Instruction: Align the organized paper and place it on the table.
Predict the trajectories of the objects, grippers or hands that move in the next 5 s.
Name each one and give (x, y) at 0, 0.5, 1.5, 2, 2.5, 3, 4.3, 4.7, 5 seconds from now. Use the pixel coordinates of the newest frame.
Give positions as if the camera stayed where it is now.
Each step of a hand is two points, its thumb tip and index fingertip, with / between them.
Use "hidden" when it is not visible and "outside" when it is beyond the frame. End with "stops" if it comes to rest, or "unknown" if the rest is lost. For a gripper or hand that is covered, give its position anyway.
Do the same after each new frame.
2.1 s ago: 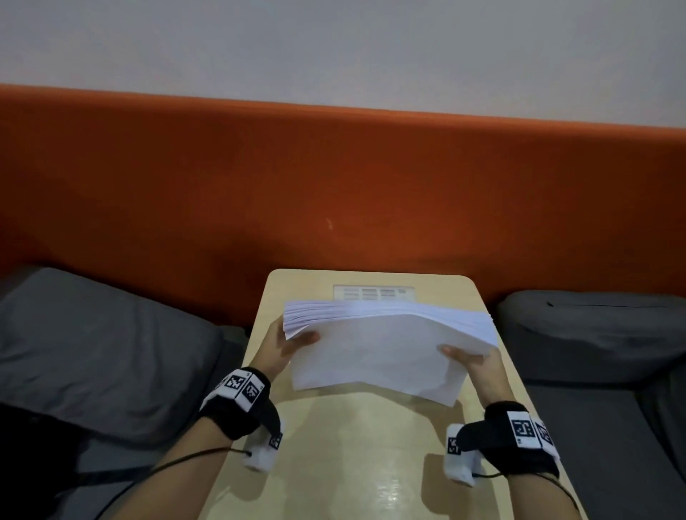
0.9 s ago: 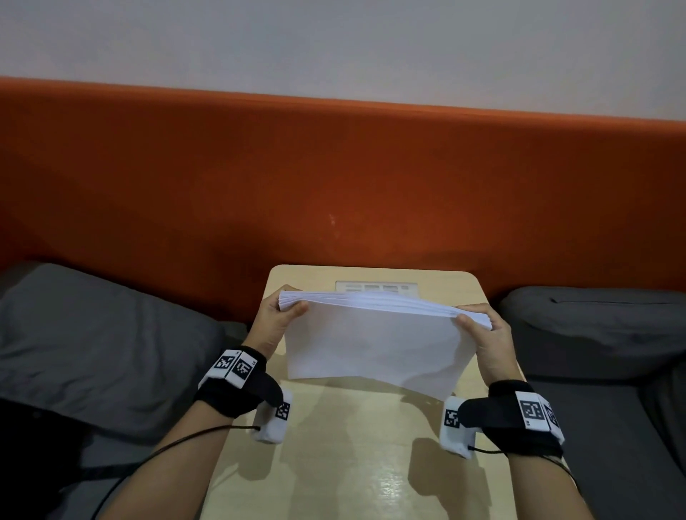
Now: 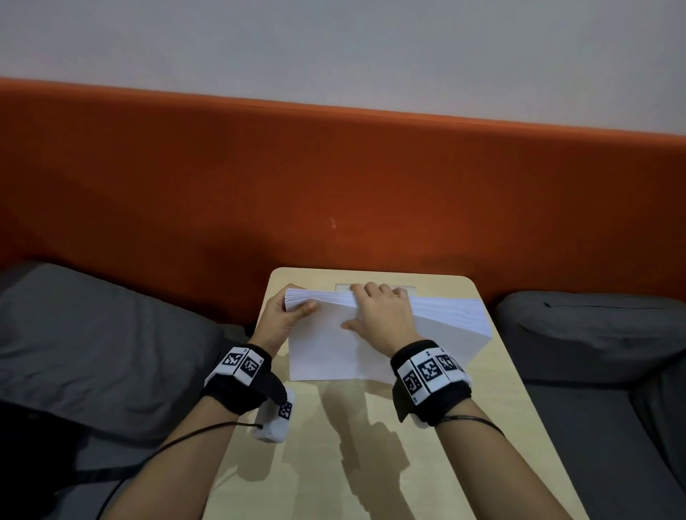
stack of white paper: (381, 341) (382, 341) (379, 343) (379, 333) (371, 318) (361, 359) (357, 353) (356, 361) (364, 323)
left hand: (318, 303)/(309, 301) (334, 311)/(337, 279) (318, 309)/(318, 294) (318, 301)/(313, 284) (310, 273)/(308, 260) (308, 304)/(309, 298) (296, 328)/(303, 336) (294, 359)/(287, 373) (305, 334)/(296, 319)
right hand: (341, 321)/(355, 286) (347, 320)/(361, 295) (435, 336)/(445, 324) (432, 333)/(438, 324) (433, 296)/(437, 286) (407, 368)/(408, 362) (420, 364)/(429, 371) (410, 380)/(418, 388) (412, 340)/(419, 333)

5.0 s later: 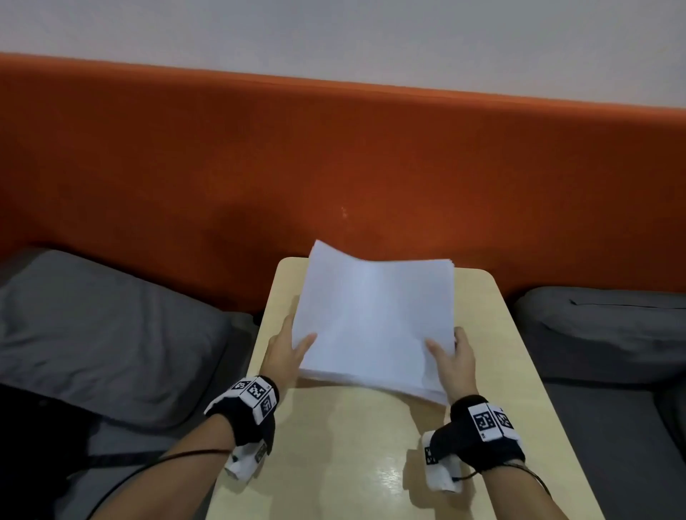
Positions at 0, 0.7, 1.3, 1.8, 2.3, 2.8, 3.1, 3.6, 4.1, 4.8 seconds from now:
stack of white paper: (375, 323) (384, 310) (374, 345) (372, 339) (377, 335) (398, 306) (396, 310) (393, 309) (388, 315) (384, 315)
left hand: (313, 333)/(303, 316) (322, 298)/(309, 283) (311, 317)/(303, 308) (313, 318)/(309, 307) (316, 335)/(305, 322) (364, 277)/(359, 269) (358, 283)/(348, 268) (363, 272)/(360, 271) (359, 283)/(357, 276) (347, 358)/(337, 347)
right hand: (426, 342)/(435, 335) (442, 320)/(453, 307) (436, 351)/(444, 327) (358, 322)/(367, 276) (369, 306)/(393, 300) (435, 294)/(447, 295) (435, 296)/(452, 289) (420, 291)/(429, 292) (418, 297)/(427, 296) (399, 365)/(407, 360)

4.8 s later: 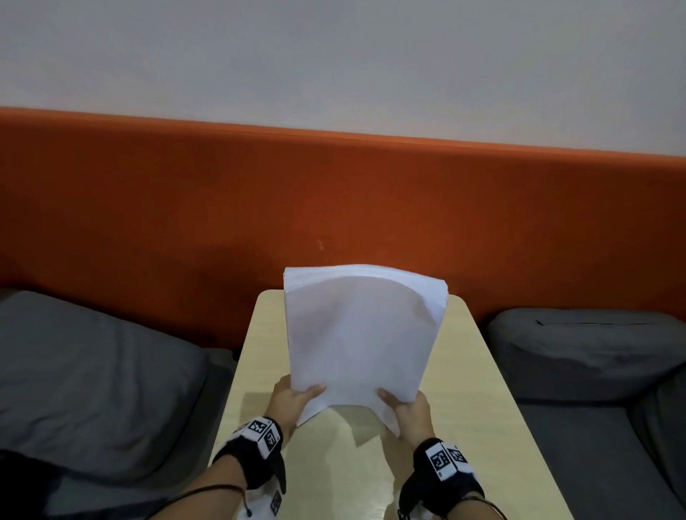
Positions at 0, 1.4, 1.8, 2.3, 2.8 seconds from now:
stack of white paper: (360, 341) (377, 350) (440, 336) (436, 342) (436, 342)
left hand: (325, 385)/(315, 375) (348, 368)/(340, 353) (413, 365)/(401, 357) (413, 379)/(399, 376) (412, 378)/(403, 368)
right hand: (377, 391)/(384, 386) (414, 384)/(415, 381) (477, 377)/(479, 372) (479, 368)/(485, 378) (481, 366)/(492, 375)

